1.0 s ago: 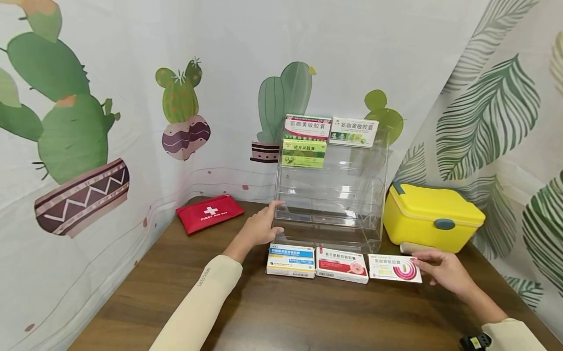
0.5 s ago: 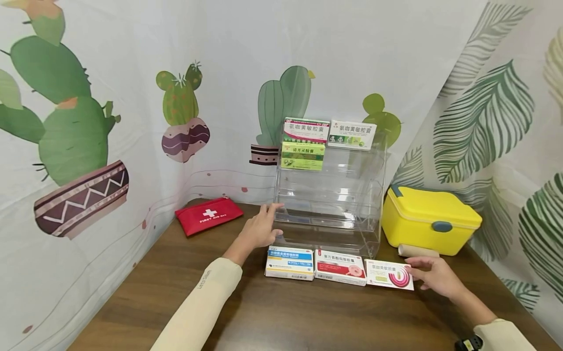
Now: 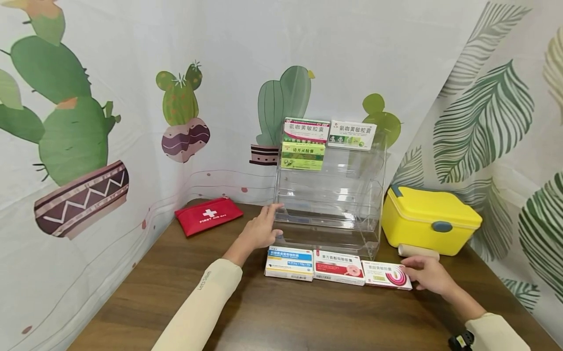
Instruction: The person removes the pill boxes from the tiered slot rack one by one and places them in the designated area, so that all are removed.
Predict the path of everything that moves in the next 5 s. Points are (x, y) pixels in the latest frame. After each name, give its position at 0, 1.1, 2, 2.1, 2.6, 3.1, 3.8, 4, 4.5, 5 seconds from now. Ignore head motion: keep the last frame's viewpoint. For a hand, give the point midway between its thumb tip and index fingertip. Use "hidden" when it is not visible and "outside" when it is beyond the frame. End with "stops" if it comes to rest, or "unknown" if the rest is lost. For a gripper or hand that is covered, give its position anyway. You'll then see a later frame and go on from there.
white pill box with pink arcs: (386, 275) (371, 271) stops
right hand: (403, 268) (405, 265) (386, 243) (382, 241) (367, 235) (360, 220) (347, 197) (345, 190) (334, 174) (330, 159)

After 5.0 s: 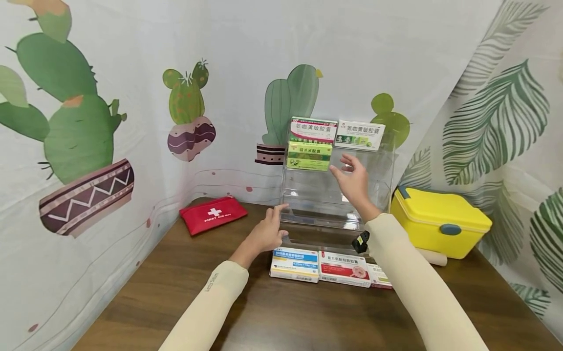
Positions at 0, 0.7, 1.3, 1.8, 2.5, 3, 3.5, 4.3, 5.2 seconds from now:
lime green pill box: (310, 156) (310, 156) (309, 157) (309, 157) (314, 152) (320, 147) (321, 148) (318, 164) (328, 190)
right hand: (338, 159) (330, 147) (328, 150) (329, 152) (335, 147) (342, 143) (344, 144) (343, 159) (356, 188)

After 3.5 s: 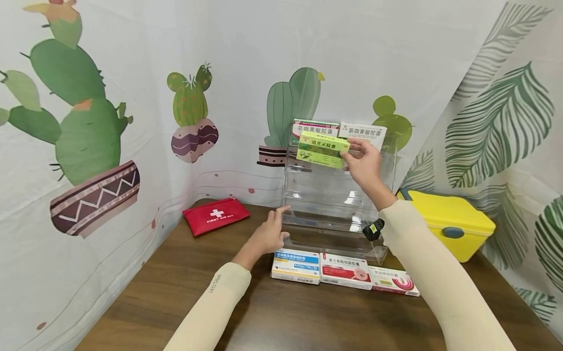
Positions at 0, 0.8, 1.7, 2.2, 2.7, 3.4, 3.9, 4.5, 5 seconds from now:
lime green pill box: (323, 150) (319, 166) (329, 192) (328, 212) (321, 235) (311, 267) (304, 286) (300, 289) (298, 292)
right hand: (346, 146) (344, 161) (357, 190) (356, 210) (348, 232) (336, 261) (326, 276) (322, 281) (319, 282)

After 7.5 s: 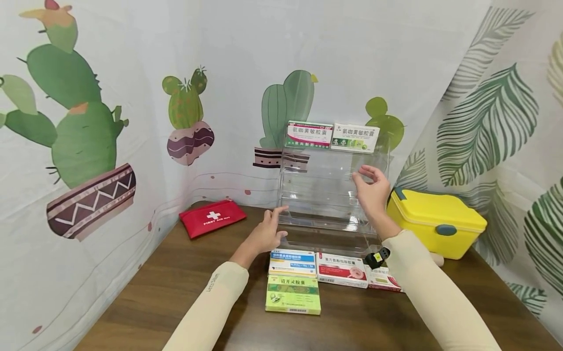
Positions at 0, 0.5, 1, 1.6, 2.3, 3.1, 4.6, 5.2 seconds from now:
white pill box with green pictures: (355, 138) (355, 138) (355, 138) (355, 138) (355, 138) (354, 138) (369, 117) (375, 117)
right hand: (359, 169) (366, 151) (361, 138) (368, 132) (374, 129) (372, 131) (392, 115) (401, 115)

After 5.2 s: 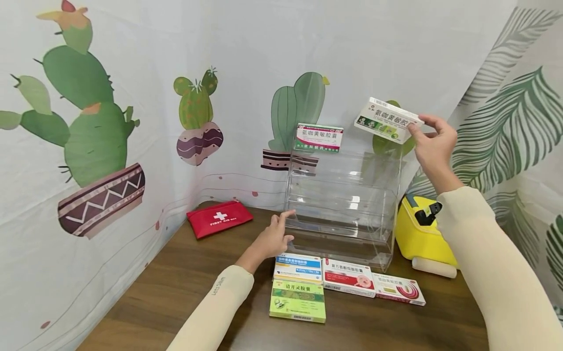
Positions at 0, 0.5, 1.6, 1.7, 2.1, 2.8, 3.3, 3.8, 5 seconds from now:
white pill box with green pictures: (388, 121) (385, 138) (369, 194) (368, 200) (365, 222) (361, 264) (362, 284) (359, 306) (355, 308)
right hand: (415, 119) (415, 137) (401, 191) (401, 197) (397, 217) (387, 256) (384, 277) (380, 295) (376, 277)

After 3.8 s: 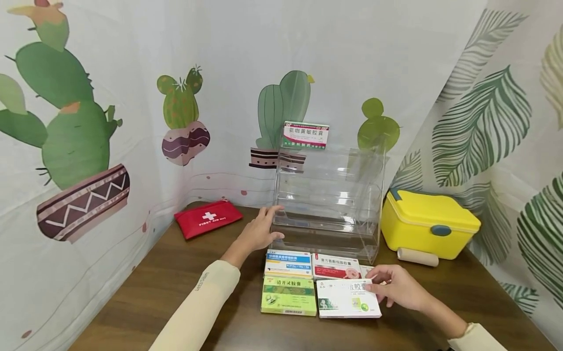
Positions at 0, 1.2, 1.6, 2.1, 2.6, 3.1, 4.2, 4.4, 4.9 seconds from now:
right hand: (367, 286) (364, 269) (361, 246) (359, 219) (357, 193) (350, 172) (332, 140) (331, 136) (330, 131)

